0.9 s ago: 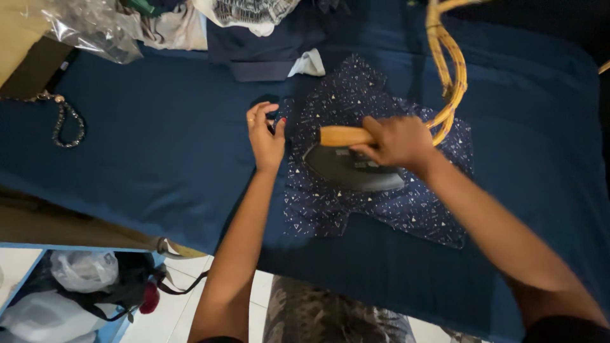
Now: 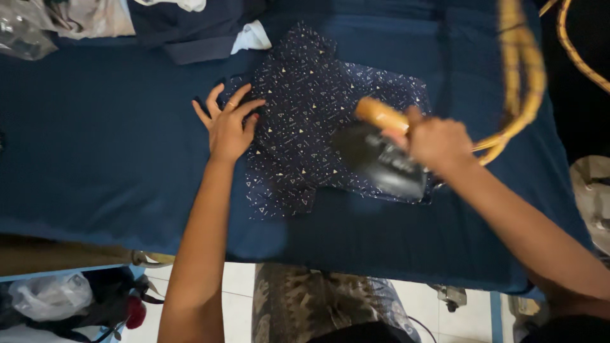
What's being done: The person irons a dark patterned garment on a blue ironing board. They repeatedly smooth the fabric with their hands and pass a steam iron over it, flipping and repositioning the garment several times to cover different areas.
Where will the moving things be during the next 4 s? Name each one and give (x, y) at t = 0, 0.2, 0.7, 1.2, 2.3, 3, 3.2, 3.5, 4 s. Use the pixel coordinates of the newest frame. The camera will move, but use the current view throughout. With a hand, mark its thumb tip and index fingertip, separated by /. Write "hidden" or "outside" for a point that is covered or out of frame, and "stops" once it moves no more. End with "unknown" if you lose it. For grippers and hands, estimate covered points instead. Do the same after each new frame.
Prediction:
black steam iron with wooden handle: (383, 154) (414, 126) (415, 124) (382, 118) (298, 88) (287, 125) (296, 133) (348, 177) (411, 108)
left hand: (258, 118)/(264, 105) (264, 123)/(269, 108) (253, 122)/(264, 115) (250, 122)/(257, 116) (234, 125)/(242, 104) (236, 113)/(233, 98) (249, 115)/(247, 100) (256, 129)/(267, 118) (244, 132)/(264, 123)
right hand: (386, 133)/(416, 121) (415, 97)/(449, 95) (419, 97)/(451, 99) (383, 103)/(405, 91) (286, 57)/(313, 55) (276, 103)/(303, 96) (278, 115)/(304, 102) (340, 166)/(362, 150) (410, 81)/(440, 82)

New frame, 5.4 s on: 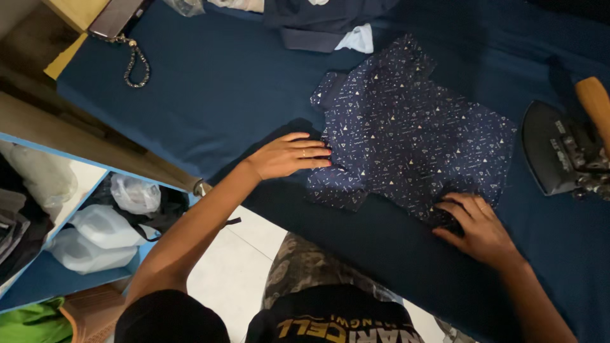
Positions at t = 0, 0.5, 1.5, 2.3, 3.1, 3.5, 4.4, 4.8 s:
black steam iron with wooden handle: (564, 145) (564, 145) (564, 145) (564, 145) (564, 145) (564, 145) (564, 145) (552, 148)
left hand: (302, 162)/(329, 162) (320, 165)/(343, 161) (356, 129)/(347, 133) (358, 111)/(357, 86) (379, 108)/(368, 67) (354, 123)/(343, 90) (347, 154)/(354, 146) (351, 141)/(353, 128)
right hand: (436, 234)/(438, 205) (457, 227)/(456, 218) (479, 214)/(480, 206) (489, 184)/(501, 176) (488, 192)/(503, 182) (479, 200)/(499, 178) (499, 211)/(514, 194) (565, 130)/(598, 117)

